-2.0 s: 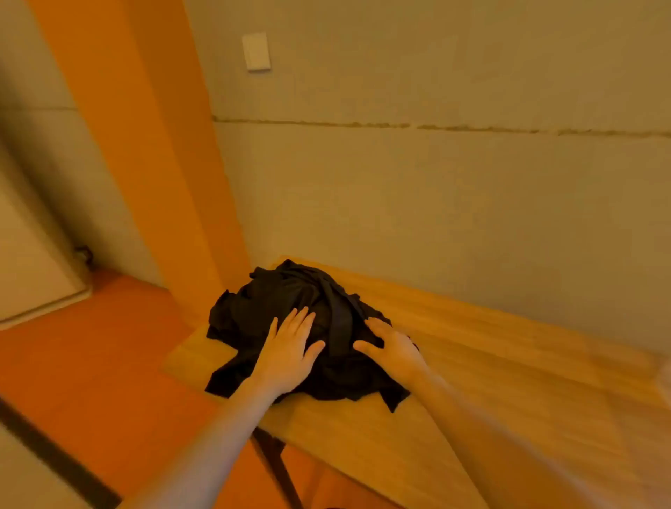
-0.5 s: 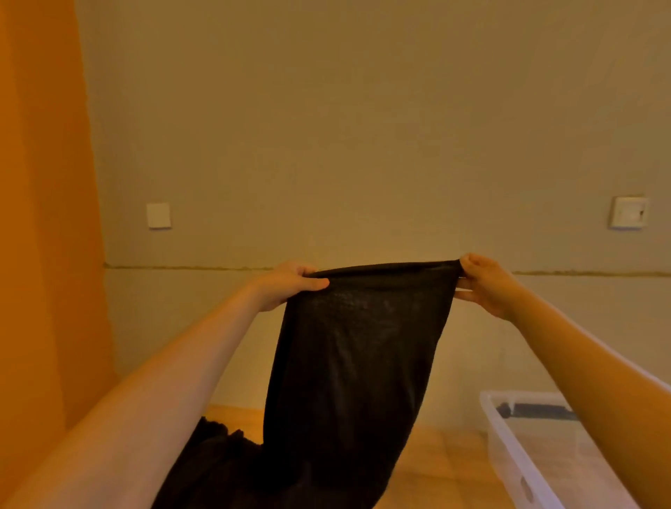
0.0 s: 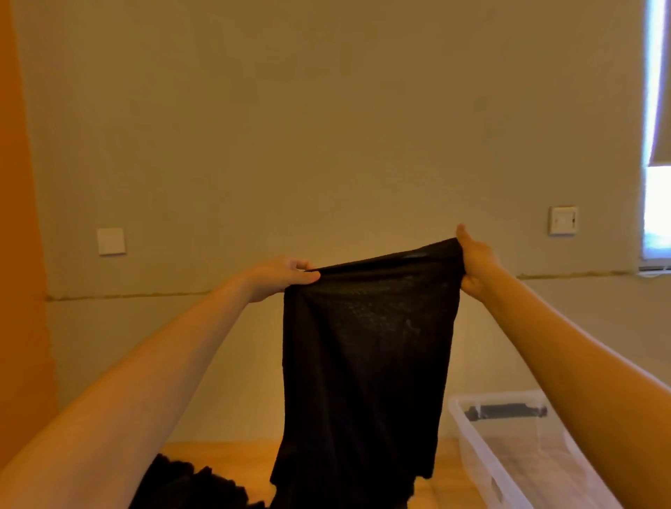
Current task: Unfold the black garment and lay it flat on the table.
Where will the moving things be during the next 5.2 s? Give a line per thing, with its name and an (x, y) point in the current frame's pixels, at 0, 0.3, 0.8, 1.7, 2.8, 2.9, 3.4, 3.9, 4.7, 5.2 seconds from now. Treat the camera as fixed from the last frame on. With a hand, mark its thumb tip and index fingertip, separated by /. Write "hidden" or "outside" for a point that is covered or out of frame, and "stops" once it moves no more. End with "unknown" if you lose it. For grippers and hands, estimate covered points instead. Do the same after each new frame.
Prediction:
black sleeveless top: (365, 383) (345, 397) (342, 391) (342, 347) (346, 315) (341, 318) (340, 323) (339, 294) (310, 429) outside
left hand: (321, 276)/(317, 286) (301, 287)/(302, 294) (265, 281)/(265, 301) (207, 212)/(206, 227) (144, 118)/(155, 122) (132, 99)/(140, 102) (187, 197)/(188, 199) (231, 197)/(232, 200) (146, 373)/(155, 379) outside
right hand: (454, 229)/(441, 245) (420, 274)/(423, 288) (442, 212)/(439, 232) (477, 194)/(474, 194) (536, 109)/(534, 108) (546, 100)/(543, 100) (475, 184)/(473, 185) (441, 189)/(441, 189) (487, 348)/(479, 339) outside

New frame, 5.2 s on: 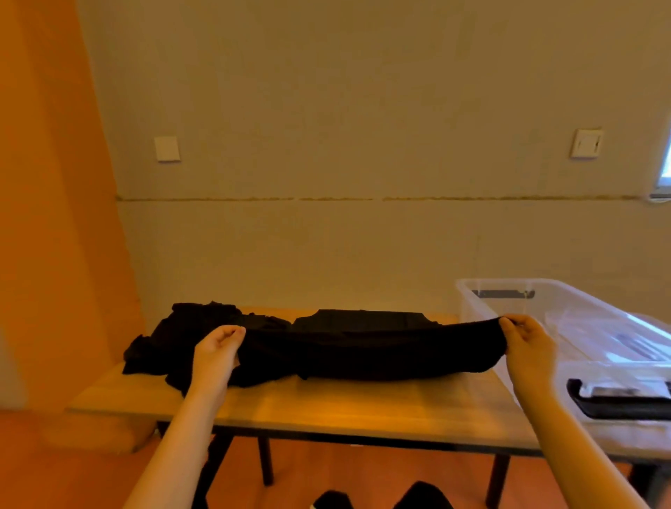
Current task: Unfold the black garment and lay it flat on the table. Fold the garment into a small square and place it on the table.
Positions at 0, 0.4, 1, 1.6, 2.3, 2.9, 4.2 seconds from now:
black sleeveless top: (369, 346) (379, 369) (398, 394) (377, 366) (380, 336) (380, 336) (365, 357)
pile of black clothes: (189, 338) (189, 338) (189, 338) (189, 338) (213, 346) (215, 339) (196, 350)
left hand: (240, 328)/(249, 328) (234, 353)/(242, 351) (243, 349)/(251, 348) (270, 320)/(273, 322) (310, 336)/(306, 320) (240, 271)/(229, 269) (289, 351)/(282, 341)
right hand: (505, 320)/(500, 315) (538, 346)/(530, 337) (565, 356)/(557, 349) (464, 331)/(465, 329) (373, 353)/(367, 342) (370, 350)/(363, 344) (437, 351)/(448, 343)

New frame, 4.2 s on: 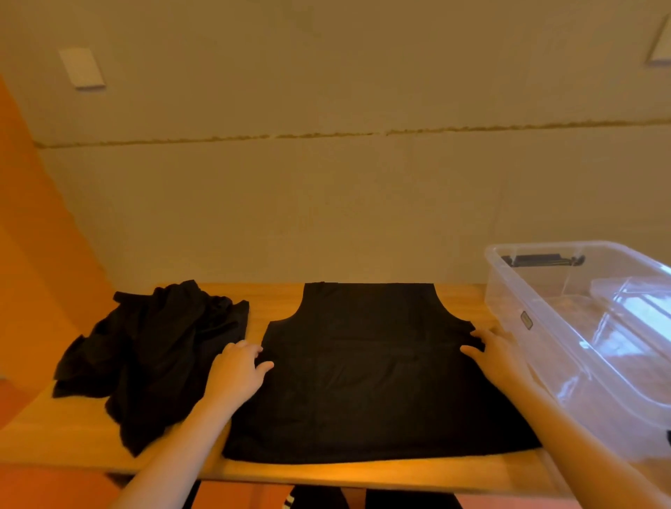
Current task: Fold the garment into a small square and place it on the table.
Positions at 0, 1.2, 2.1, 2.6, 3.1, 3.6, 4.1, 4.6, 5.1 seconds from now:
black sleeveless top: (372, 378) (373, 371) outside outside (385, 394) (366, 343) (381, 375) stops
left hand: (272, 355)/(262, 340) (256, 318)/(255, 307) (144, 304)/(158, 315) (124, 317)/(141, 322) (242, 295)/(250, 297) (287, 279)/(276, 271) (317, 327)/(306, 308) (335, 354)/(322, 329) (322, 351)/(301, 328)
right hand: (462, 346)/(474, 333) (465, 327)/(467, 330) outside outside (517, 289)/(505, 288) (440, 277)/(453, 263) (425, 329)/(434, 309) (428, 374)/(433, 341) (416, 351)/(421, 318)

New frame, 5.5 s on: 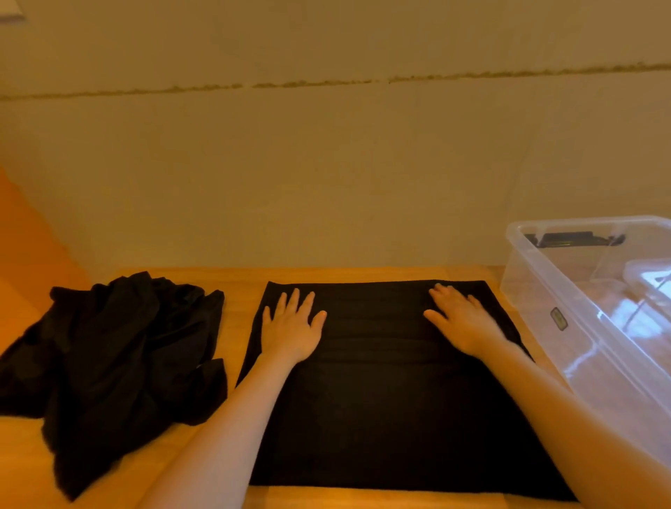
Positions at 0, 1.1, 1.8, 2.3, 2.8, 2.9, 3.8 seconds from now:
black sleeveless top: (388, 383) (388, 383) (388, 383) (382, 411) (386, 300) (386, 260) (393, 243)
left hand: (321, 309)/(309, 288) (325, 442)/(305, 388) outside/(256, 480) (187, 508)/(217, 506) (6, 59)/(33, 68) outside/(22, 35) outside
right hand: (425, 309)/(430, 286) (429, 469)/(429, 387) outside/(547, 453) outside outside outside outside

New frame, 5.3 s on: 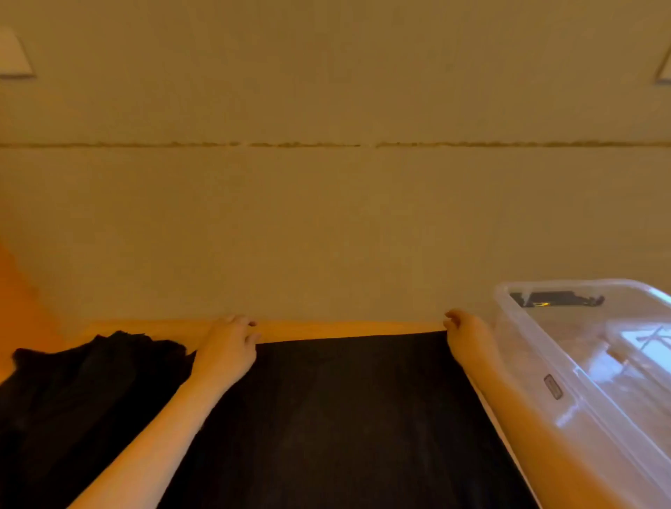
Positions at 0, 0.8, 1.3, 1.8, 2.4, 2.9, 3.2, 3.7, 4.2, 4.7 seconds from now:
black sleeveless top: (351, 422) (367, 426) (367, 426) (367, 426) (376, 464) (384, 498) (363, 458) (363, 467) (365, 463) (379, 452)
left hand: (257, 326)/(254, 317) (347, 466)/(334, 407) outside/(306, 488) outside outside outside (222, 428)/(238, 430) (216, 420)/(215, 418) (302, 439)/(284, 391) (311, 414)/(282, 382)
right hand: (450, 310)/(448, 311) (416, 481)/(407, 403) outside/(446, 490) outside outside (529, 491)/outside (459, 395)/(470, 411) (471, 389)/(465, 385) (458, 386)/(453, 369) (471, 414)/(477, 378)

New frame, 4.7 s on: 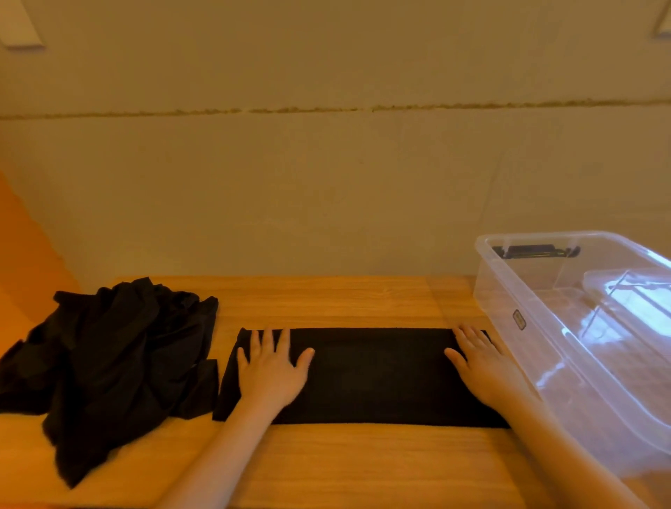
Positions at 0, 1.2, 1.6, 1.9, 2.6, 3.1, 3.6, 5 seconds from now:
black sleeveless top: (367, 376) (361, 370) (364, 369) (376, 355) (374, 370) (372, 375) (356, 377) (366, 376)
left hand: (309, 345)/(284, 321) (248, 319)/(245, 318) (332, 357)/(302, 328) (320, 325)/(297, 298) (325, 321)/(285, 297) (378, 350)/(355, 315) (419, 491)/(411, 416) (376, 456)/(359, 398)
right hand: (448, 345)/(457, 318) (481, 325)/(473, 322) (414, 347)/(415, 317) (449, 355)/(460, 324) (490, 426)/(450, 367) (439, 423)/(429, 379) (433, 441)/(401, 386) (414, 481)/(391, 400)

